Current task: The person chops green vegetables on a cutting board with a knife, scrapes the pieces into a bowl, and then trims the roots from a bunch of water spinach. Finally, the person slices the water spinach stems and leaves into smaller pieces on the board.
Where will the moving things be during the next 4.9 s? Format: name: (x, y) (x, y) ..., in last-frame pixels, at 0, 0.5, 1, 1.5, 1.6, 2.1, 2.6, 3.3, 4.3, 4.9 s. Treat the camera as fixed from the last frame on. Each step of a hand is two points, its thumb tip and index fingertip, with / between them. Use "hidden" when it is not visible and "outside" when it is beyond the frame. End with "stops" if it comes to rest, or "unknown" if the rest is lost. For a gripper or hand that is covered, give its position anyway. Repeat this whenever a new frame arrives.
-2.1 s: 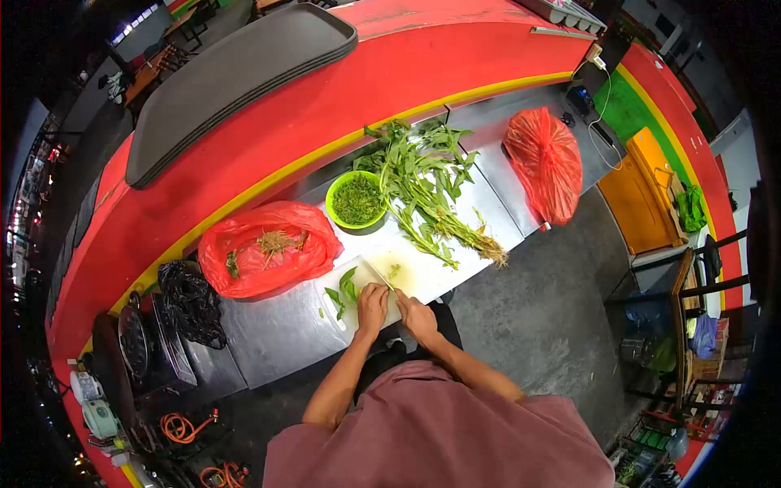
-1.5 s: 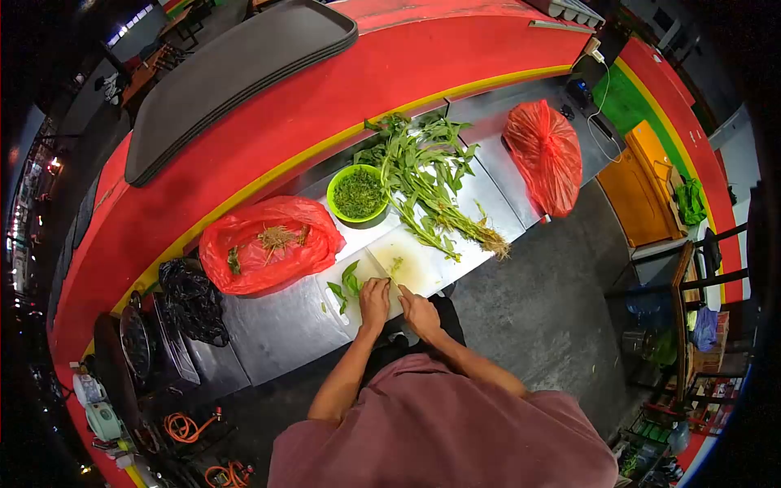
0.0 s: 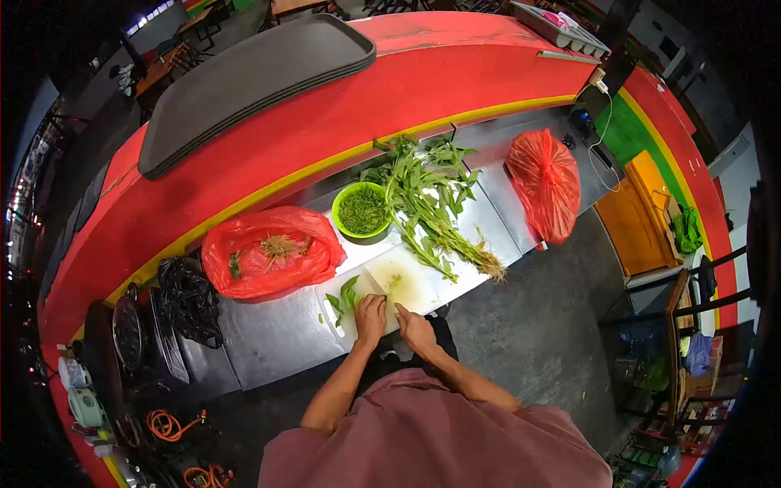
kitchen knife: (383, 290) (384, 295) (383, 294) (380, 289) (381, 289) (381, 291) (378, 290) (392, 282) (411, 310) (408, 314)
right hand: (397, 313)/(396, 301) (399, 316)/(400, 304) (400, 317)/(399, 306) (395, 312)/(395, 300) (397, 313)/(397, 302) (397, 317)/(397, 305) (395, 313)/(394, 302) (402, 303)/(404, 291) (433, 334)/(426, 316) (428, 335)/(423, 320)

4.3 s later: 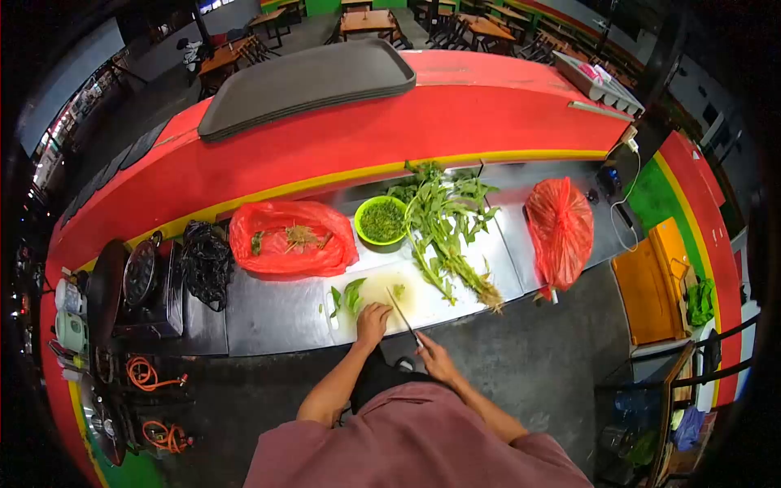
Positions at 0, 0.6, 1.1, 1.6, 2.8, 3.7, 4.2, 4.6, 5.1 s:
kitchen knife: (404, 317) (401, 321) (401, 326) (395, 314) (390, 308) stops
right hand: (420, 345)/(417, 327) (415, 345)/(414, 331) (413, 347)/(413, 338) (408, 335)/(408, 327) (402, 329)/(402, 321) stops

